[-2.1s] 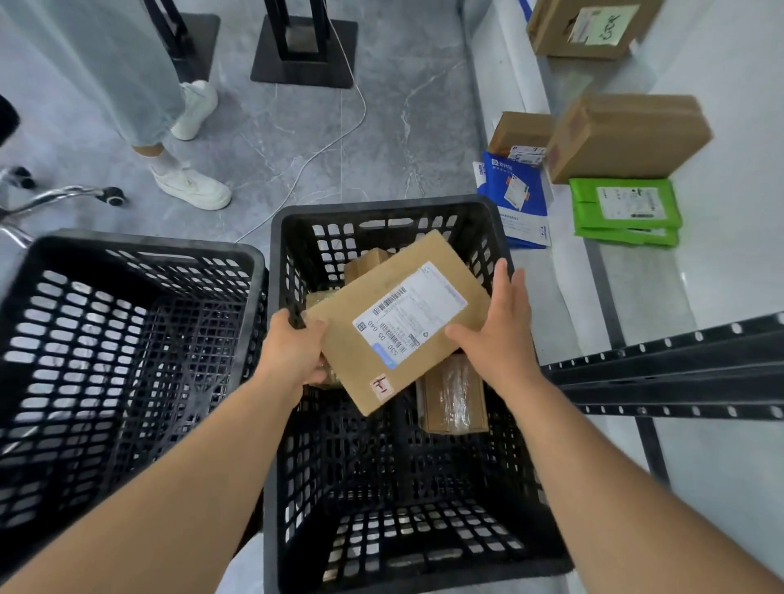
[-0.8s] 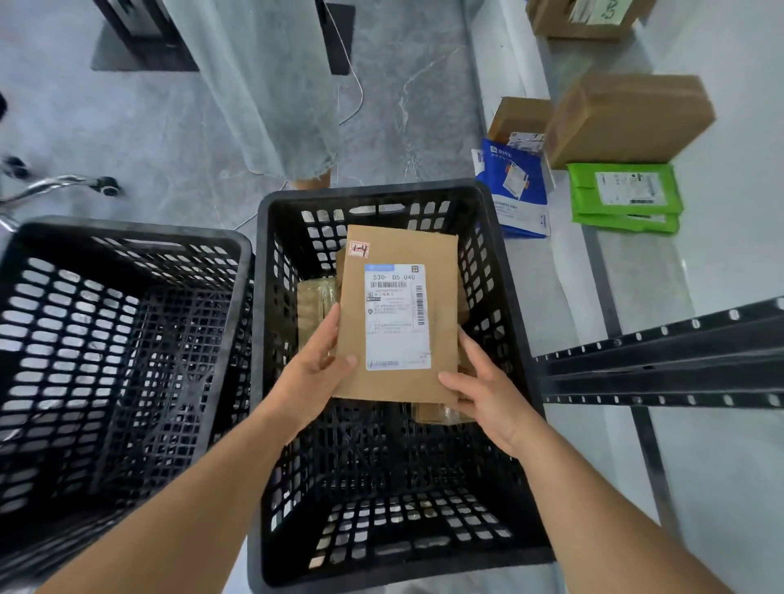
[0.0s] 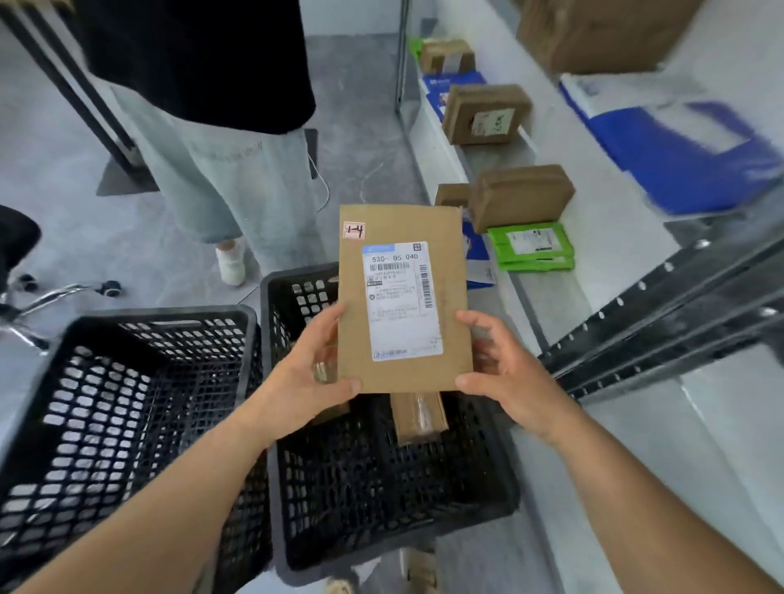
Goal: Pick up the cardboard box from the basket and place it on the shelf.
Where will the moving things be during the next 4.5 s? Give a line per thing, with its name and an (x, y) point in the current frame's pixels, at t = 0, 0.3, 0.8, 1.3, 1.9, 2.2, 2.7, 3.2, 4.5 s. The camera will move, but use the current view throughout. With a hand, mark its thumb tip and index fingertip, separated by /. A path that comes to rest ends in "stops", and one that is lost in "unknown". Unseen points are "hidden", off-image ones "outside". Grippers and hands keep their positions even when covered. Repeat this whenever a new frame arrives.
large brown cardboard box labeled 1-4: (403, 299) (500, 348) hidden hidden hidden hidden hidden hidden hidden
left hand: (357, 388)/(349, 304) (401, 431)/(408, 318) outside/(729, 520) unknown
right hand: (454, 382)/(455, 316) (536, 455)/(561, 369) outside unknown

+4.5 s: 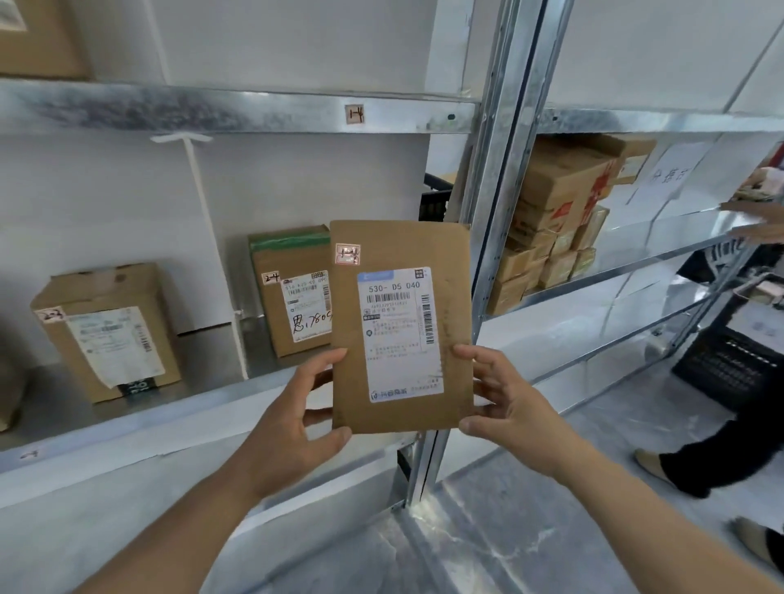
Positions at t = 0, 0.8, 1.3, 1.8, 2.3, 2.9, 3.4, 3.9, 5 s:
large brown cardboard box labeled 1-4: (402, 326) (453, 281) (412, 285) (399, 270) (396, 266) (405, 269) (405, 269) hidden hidden
left hand: (356, 426)/(346, 352) (414, 365)/(413, 312) (375, 349)/(362, 310) (374, 323)/(357, 289) (371, 330)/(342, 296) (419, 447)/(395, 443) (342, 555)/(274, 546) outside unknown
right hand: (455, 421)/(453, 350) (470, 341)/(464, 303) (432, 332)/(443, 320) (424, 311)/(420, 300) (418, 312)/(418, 288) (439, 413)/(417, 396) (366, 540)/(337, 474) outside unknown

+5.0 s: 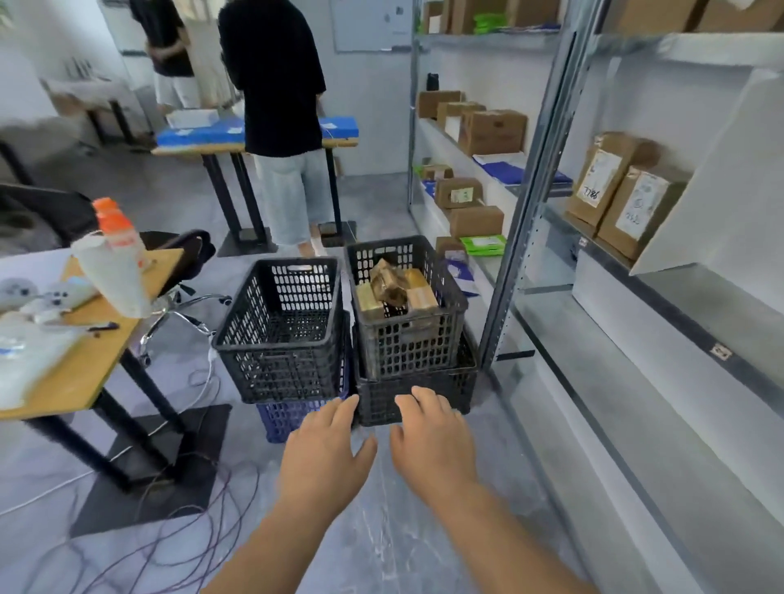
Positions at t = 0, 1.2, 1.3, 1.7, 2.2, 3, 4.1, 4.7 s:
small taped cardboard box with handwriting: (421, 300) (421, 300) (421, 300) (421, 300) (420, 303) (415, 330) (400, 328) (401, 338)
left hand: (374, 428)/(355, 386) (381, 241)/(373, 234) (384, 249)/(375, 243) (400, 275)/(391, 274) (412, 299)/(405, 310) (402, 316)/(401, 320) (384, 307)/(376, 312) (381, 319)/(369, 322)
right hand: (391, 461)/(399, 426) (414, 237)/(419, 226) (418, 243)/(423, 233) (425, 270)/(427, 265) (420, 289)/(416, 281) (422, 305)/(422, 310) (413, 307)/(410, 310) (418, 324)/(420, 328)

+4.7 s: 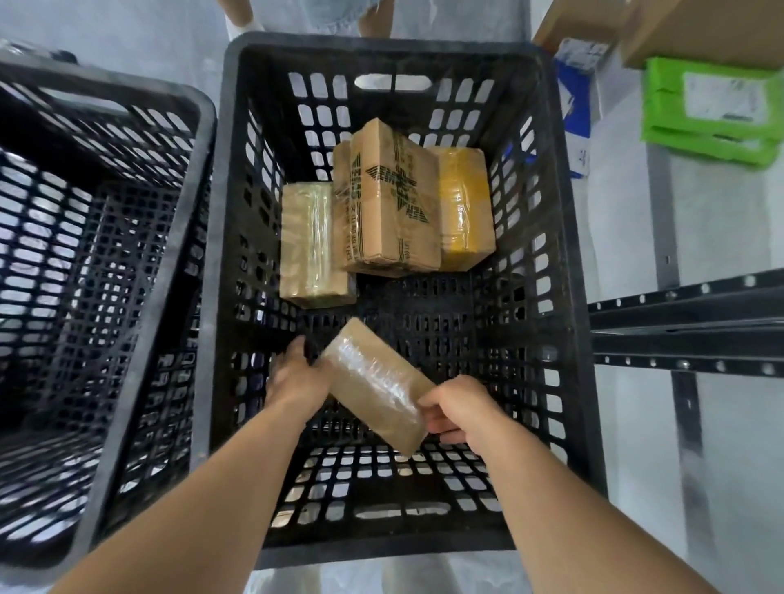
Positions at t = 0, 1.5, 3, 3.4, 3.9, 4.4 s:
small taped cardboard box with handwriting: (375, 386) (361, 363) hidden hidden hidden hidden
left hand: (328, 355)/(301, 335) (328, 357)/(321, 344) unknown
right hand: (420, 403)/(424, 403) (398, 374)/(389, 367) unknown

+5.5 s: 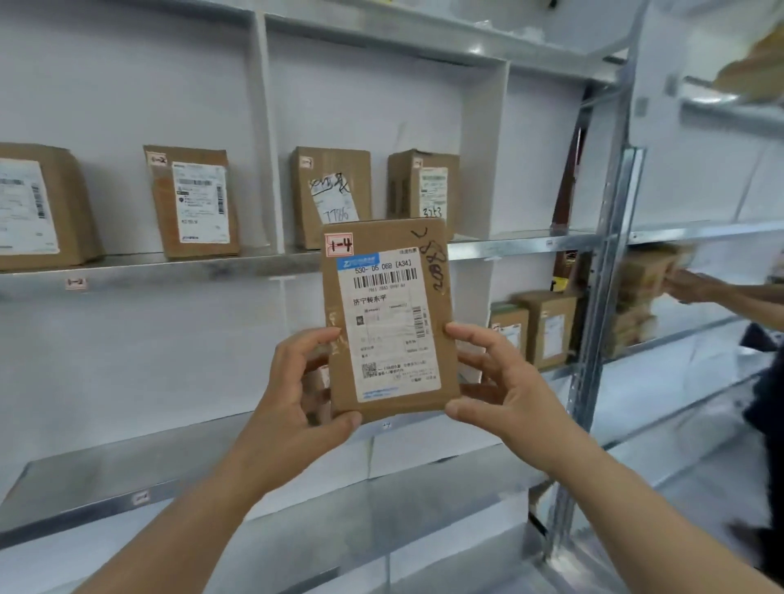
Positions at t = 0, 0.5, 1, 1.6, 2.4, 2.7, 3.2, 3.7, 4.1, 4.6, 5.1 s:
small taped cardboard box with handwriting: (391, 317) (561, 286) (560, 268) (540, 180) (502, 207) (492, 206) (486, 208) (479, 205) (479, 205) (479, 205) hidden
left hand: (364, 416)/(339, 344) (588, 360)/(590, 293) (569, 320)/(586, 268) (543, 229)/(549, 191) (525, 239)/(536, 206) (525, 234)/(512, 195) (521, 230)/(508, 185) (514, 228)/(502, 186) (550, 277)/(535, 268) (488, 365)/(469, 356) (387, 458)/(347, 439)
right hand: (442, 405)/(444, 330) (656, 352)/(663, 294) (631, 318)/(638, 273) (585, 226)/(591, 193) (555, 234)/(560, 211) (547, 231)/(551, 199) (539, 230)/(533, 199) (537, 227)/(539, 198) (546, 280)/(540, 281) (494, 377)/(490, 363) (391, 440)/(368, 425)

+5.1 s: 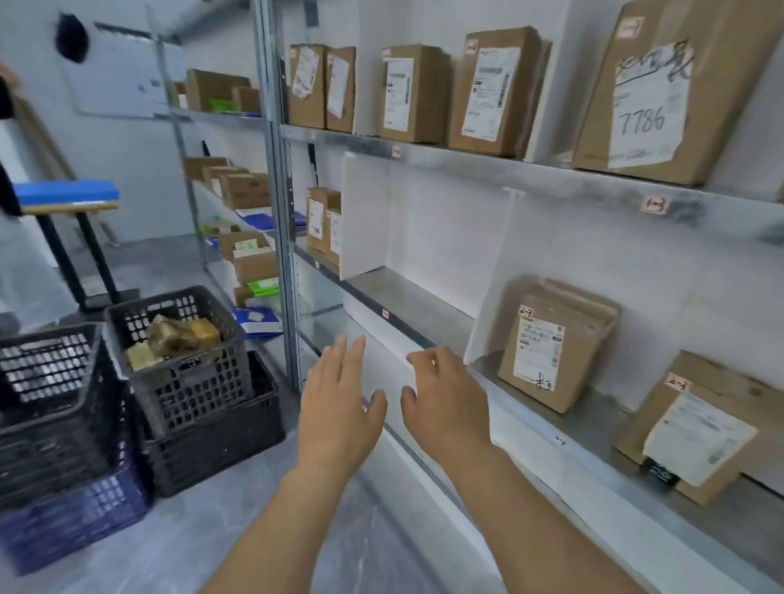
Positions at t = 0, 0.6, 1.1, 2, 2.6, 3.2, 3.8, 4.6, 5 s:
cardboard box with dark green printed tape: (172, 336) (172, 336) (172, 336) (172, 336) (172, 336) (171, 335) (170, 343) (154, 338) (153, 343)
left hand: (380, 379)/(355, 325) (144, 374)/(97, 335) (136, 326)/(100, 297) (126, 282)/(107, 267) (143, 306)/(129, 298) (160, 315)/(144, 316) (154, 316)/(145, 322) (135, 329)/(136, 327) (139, 339)/(130, 337)
right hand: (406, 377)/(409, 350) (153, 365)/(169, 324) (147, 312)/(154, 291) (142, 270)/(150, 261) (171, 295)/(176, 291) (184, 314)/(185, 318) (171, 313)/(177, 324) (170, 323)/(162, 325) (167, 332)/(165, 335)

